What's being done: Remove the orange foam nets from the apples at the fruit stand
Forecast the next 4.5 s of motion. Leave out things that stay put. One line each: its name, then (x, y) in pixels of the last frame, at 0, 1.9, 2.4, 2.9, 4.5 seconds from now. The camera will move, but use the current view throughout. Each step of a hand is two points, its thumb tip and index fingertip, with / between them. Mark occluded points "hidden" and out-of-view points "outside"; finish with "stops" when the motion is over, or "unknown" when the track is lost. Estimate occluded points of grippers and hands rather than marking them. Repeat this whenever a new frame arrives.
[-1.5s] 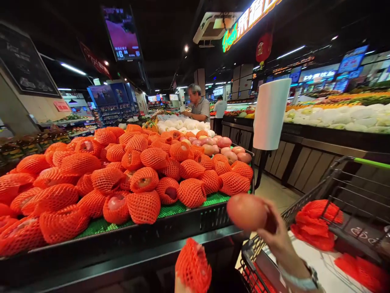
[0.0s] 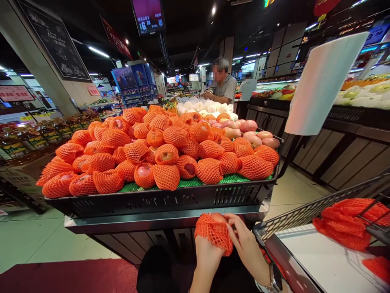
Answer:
red apple: (218, 225) hidden (225, 240) stops
orange foam net: (213, 233) (232, 239) (227, 248) (228, 249) (223, 241)
left hand: (222, 233)/(224, 226) (213, 227)/(217, 230) (207, 223)/(211, 229) (215, 230)/(217, 225) (214, 258)/(204, 230)

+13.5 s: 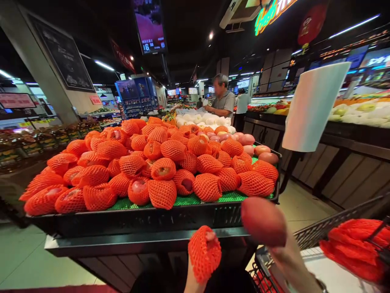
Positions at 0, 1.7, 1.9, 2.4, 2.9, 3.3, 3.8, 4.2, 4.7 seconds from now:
red apple: (263, 221) (224, 241) (230, 240) (233, 247) (224, 256) (219, 260) (223, 259) (220, 267) (214, 259)
orange foam net: (204, 253) (227, 256) (237, 259) (242, 275) (225, 284) (220, 275) (225, 267) (223, 278) (217, 266)
left hand: (210, 230)/(217, 242) (234, 285)/(240, 266) (219, 288)/(234, 291) (222, 270)/(225, 259) (203, 247)/(208, 251) (199, 244)/(198, 239) (205, 247)/(206, 248) (203, 256)/(205, 250) (199, 241)/(212, 241)
right hand: (273, 239)/(264, 201) (234, 247)/(229, 229) (239, 239)/(233, 229) (244, 254)/(241, 242) (231, 277)/(227, 257) (235, 264)/(223, 253) (235, 245)/(224, 236) (227, 249)/(217, 243) (223, 247)/(221, 244)

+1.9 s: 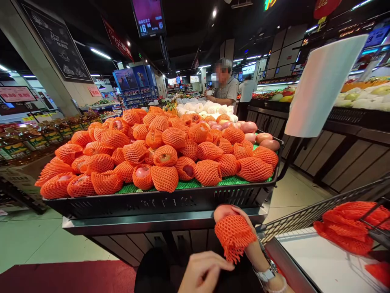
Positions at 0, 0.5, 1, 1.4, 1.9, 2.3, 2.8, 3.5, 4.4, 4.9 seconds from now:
red apple: (228, 221) (230, 225) (221, 233) (217, 236) (221, 235) (218, 242) (213, 236) (226, 246) (221, 258) (227, 247)
orange foam net: (234, 236) (237, 247) (222, 254) (218, 247) (223, 242) (220, 251) (215, 241) (228, 252) (218, 256) (227, 246)
left hand: (216, 256)/(229, 258) (220, 243)/(223, 234) (203, 225)/(207, 229) (199, 223)/(198, 220) (204, 225)/(206, 227) (202, 234)/(205, 228) (199, 221)/(211, 222) (211, 230)/(218, 230) (198, 223)/(198, 232) (230, 278)/(209, 240)
right hand: (237, 219)/(231, 210) (240, 231)/(238, 221) (227, 249)/(225, 233) (231, 238)/(221, 229) (232, 224)/(222, 216) (225, 227)/(216, 222) (221, 225)/(219, 223) (229, 220)/(224, 218) (230, 242)/(214, 234) (236, 224)/(223, 223)

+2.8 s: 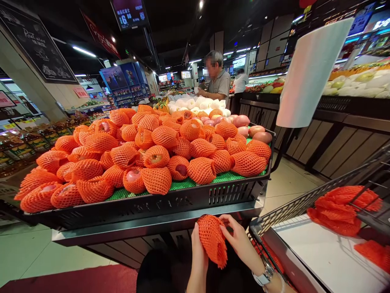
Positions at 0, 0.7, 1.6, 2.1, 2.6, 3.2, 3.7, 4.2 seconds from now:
red apple: (210, 234) (223, 244) (219, 257) (224, 246) (222, 230) (228, 227) (218, 237) (220, 234)
orange foam net: (213, 240) (226, 250) (216, 255) (225, 245) (222, 232) (227, 229) (218, 237) (220, 235)
left hand: (196, 221)/(208, 220) (207, 229)/(215, 228) (195, 224)/(195, 232) (229, 275)/(205, 240) (210, 234)/(204, 219) (214, 235)/(216, 239) (209, 233)/(205, 219) (219, 248)/(203, 223)
right hand: (217, 223)/(216, 221) (225, 217)/(221, 215) (227, 241)/(212, 232) (231, 222)/(219, 220) (228, 227)/(230, 212) (229, 225)/(236, 213) (229, 231)/(229, 232) (232, 232)/(232, 215)

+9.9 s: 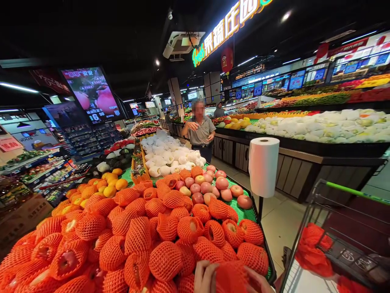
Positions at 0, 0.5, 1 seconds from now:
orange foam net: hidden (235, 274) (217, 283)

